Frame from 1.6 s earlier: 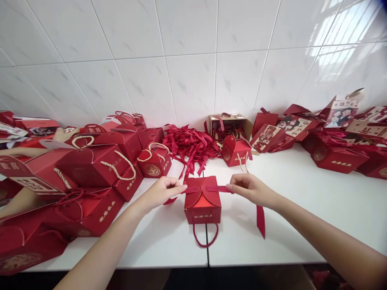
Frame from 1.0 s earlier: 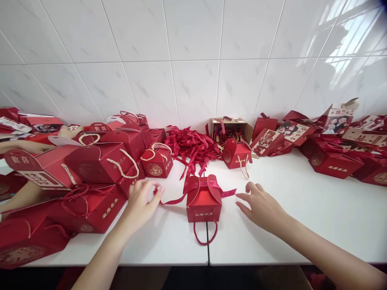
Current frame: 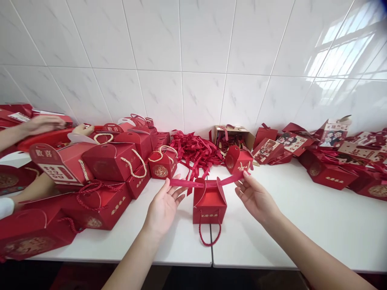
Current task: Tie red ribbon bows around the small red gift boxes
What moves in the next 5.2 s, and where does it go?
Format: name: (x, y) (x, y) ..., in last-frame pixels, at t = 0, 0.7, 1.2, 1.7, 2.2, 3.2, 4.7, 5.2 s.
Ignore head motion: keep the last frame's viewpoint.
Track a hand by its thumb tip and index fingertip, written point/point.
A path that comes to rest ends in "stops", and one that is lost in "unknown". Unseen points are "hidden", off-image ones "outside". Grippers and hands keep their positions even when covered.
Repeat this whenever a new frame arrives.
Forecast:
red satin ribbon: (210, 184) (229, 168) (228, 153) (233, 162) (224, 143) (210, 189) (213, 190) (216, 186)
left hand: (170, 178)/(178, 173) (191, 148)/(194, 146) (208, 128)/(217, 129) (218, 128)/(225, 137) (217, 148)/(215, 159) (149, 199)/(143, 210) (192, 196)/(189, 200) (213, 183)/(218, 186)
right hand: (244, 173)/(242, 172) (238, 151)/(234, 150) (231, 135)/(225, 134) (230, 132)/(226, 130) (226, 144)/(219, 148) (261, 196)/(261, 200) (235, 190)/(244, 200) (223, 185)/(222, 190)

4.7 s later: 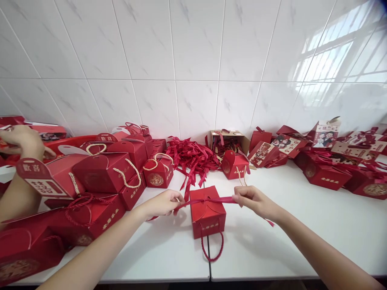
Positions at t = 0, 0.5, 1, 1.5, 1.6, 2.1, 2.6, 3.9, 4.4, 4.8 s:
small red gift box with red cord handle: (207, 212) (210, 211) (212, 222) (208, 219) (205, 217) (201, 217) (208, 220) (304, 173) stops
red satin ribbon: (207, 200) (211, 195) (211, 197) (208, 202) (205, 201) (203, 203) (203, 201) (310, 162) stops
red satin ribbon: hidden hidden hidden hidden hidden hidden hidden (182, 182) (205, 222) (242, 229)
left hand: (188, 205)/(185, 210) (208, 191)/(213, 193) (203, 206)/(217, 199) (200, 198)/(204, 203) (193, 197)/(196, 201) (193, 194)/(185, 199) (199, 201)/(196, 191) (175, 187)/(179, 183) outside unknown
right hand: (231, 197)/(241, 207) (219, 192)/(218, 198) (214, 205)/(215, 206) (221, 208)/(224, 209) (224, 208)/(227, 208) (225, 212)/(228, 218) (215, 236)/(204, 206) (213, 196)/(217, 176) (200, 174)/(193, 182) (253, 158)/(256, 156)

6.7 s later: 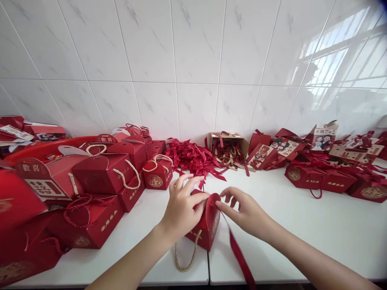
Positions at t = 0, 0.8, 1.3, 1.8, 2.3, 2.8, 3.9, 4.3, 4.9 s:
small red gift box with gold rope handle: (204, 222) (201, 221) (205, 225) (212, 237) (211, 236) (206, 232) stops
red satin ribbon: (233, 242) (241, 200) (217, 231) (220, 227) (219, 225) (216, 215) (229, 208) (219, 216) (219, 215)
left hand: (202, 196)/(211, 199) (199, 196)/(193, 184) (199, 204)/(197, 191) (202, 221)/(196, 214) (197, 204)/(193, 216) (182, 200)/(179, 207) (196, 207)/(184, 215) (192, 213)/(179, 220) (176, 219)/(172, 225)
right hand: (217, 202)/(219, 203) (292, 174)/(266, 181) (201, 197)/(208, 210) (199, 212)/(210, 222) (198, 204)/(204, 215) (222, 218)/(228, 229) (238, 203)/(243, 212) (233, 214)/(240, 221) (249, 218)/(251, 223)

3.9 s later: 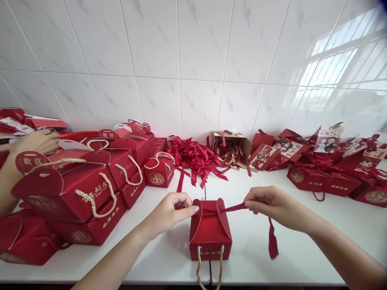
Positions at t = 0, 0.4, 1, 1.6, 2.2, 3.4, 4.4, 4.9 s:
red satin ribbon: (233, 209) (222, 216) (221, 215) (212, 210) (211, 210) (237, 175) (217, 171) (215, 176)
left hand: (200, 207)/(187, 214) (195, 212)/(181, 219) (178, 218)/(174, 224) (178, 215)/(177, 208) (159, 214)/(160, 207) (202, 141)/(207, 148) (216, 169)/(212, 188) (221, 179)/(219, 188)
right hand: (242, 203)/(247, 213) (237, 215)/(243, 222) (252, 219)/(254, 224) (238, 219)/(233, 212) (258, 206)/(259, 210) (248, 145)/(244, 144) (230, 170)/(219, 166) (226, 180)/(213, 175)

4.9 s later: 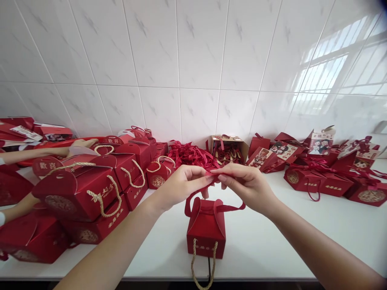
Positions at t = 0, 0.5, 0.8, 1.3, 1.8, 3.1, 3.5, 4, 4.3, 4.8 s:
small red gift box with gold rope handle: (206, 230) (206, 230) (206, 230) (211, 227) (215, 228) (211, 235) (208, 237) (208, 231) (206, 227) (209, 216)
red satin ribbon: (212, 176) (209, 178) (211, 173) (209, 213) (213, 215) (211, 209) (208, 213) (207, 217) (203, 215) (203, 202)
left hand: (216, 178)/(214, 186) (206, 172)/(209, 173) (197, 177)/(198, 167) (152, 216)/(158, 218) (203, 215)/(197, 223) (203, 215)/(216, 215) (203, 211)/(208, 220) (194, 215)/(193, 222) (191, 203)/(185, 211) (179, 190)/(178, 182)
right hand: (220, 179)/(209, 174) (226, 185)/(211, 180) (237, 180)/(227, 173) (270, 211)/(269, 214) (222, 210)/(232, 216) (213, 219)/(216, 222) (212, 219)/(213, 222) (224, 213)/(230, 220) (229, 221)/(233, 228) (215, 227)/(201, 210)

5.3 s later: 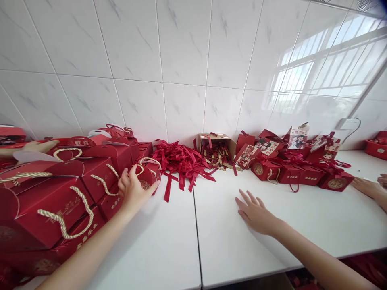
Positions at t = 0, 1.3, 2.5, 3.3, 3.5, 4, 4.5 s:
small red gift box with gold rope handle: (148, 175) (182, 193) (186, 188) stops
red satin ribbon: hidden (194, 180) (235, 169) (208, 197) (209, 198) (210, 198) (206, 201)
left hand: (156, 180)/(135, 167) (168, 191)/(168, 182) (184, 193)/(180, 181) (179, 192)/(184, 181) (179, 194)/(185, 186) (181, 190)/(186, 184) (183, 176)/(185, 181)
right hand: (240, 209)/(237, 198) (192, 192)/(189, 192) (230, 140)/(231, 150) (193, 171)/(197, 179) (195, 172)/(198, 179) (194, 171)/(199, 179) (190, 173)/(191, 179)

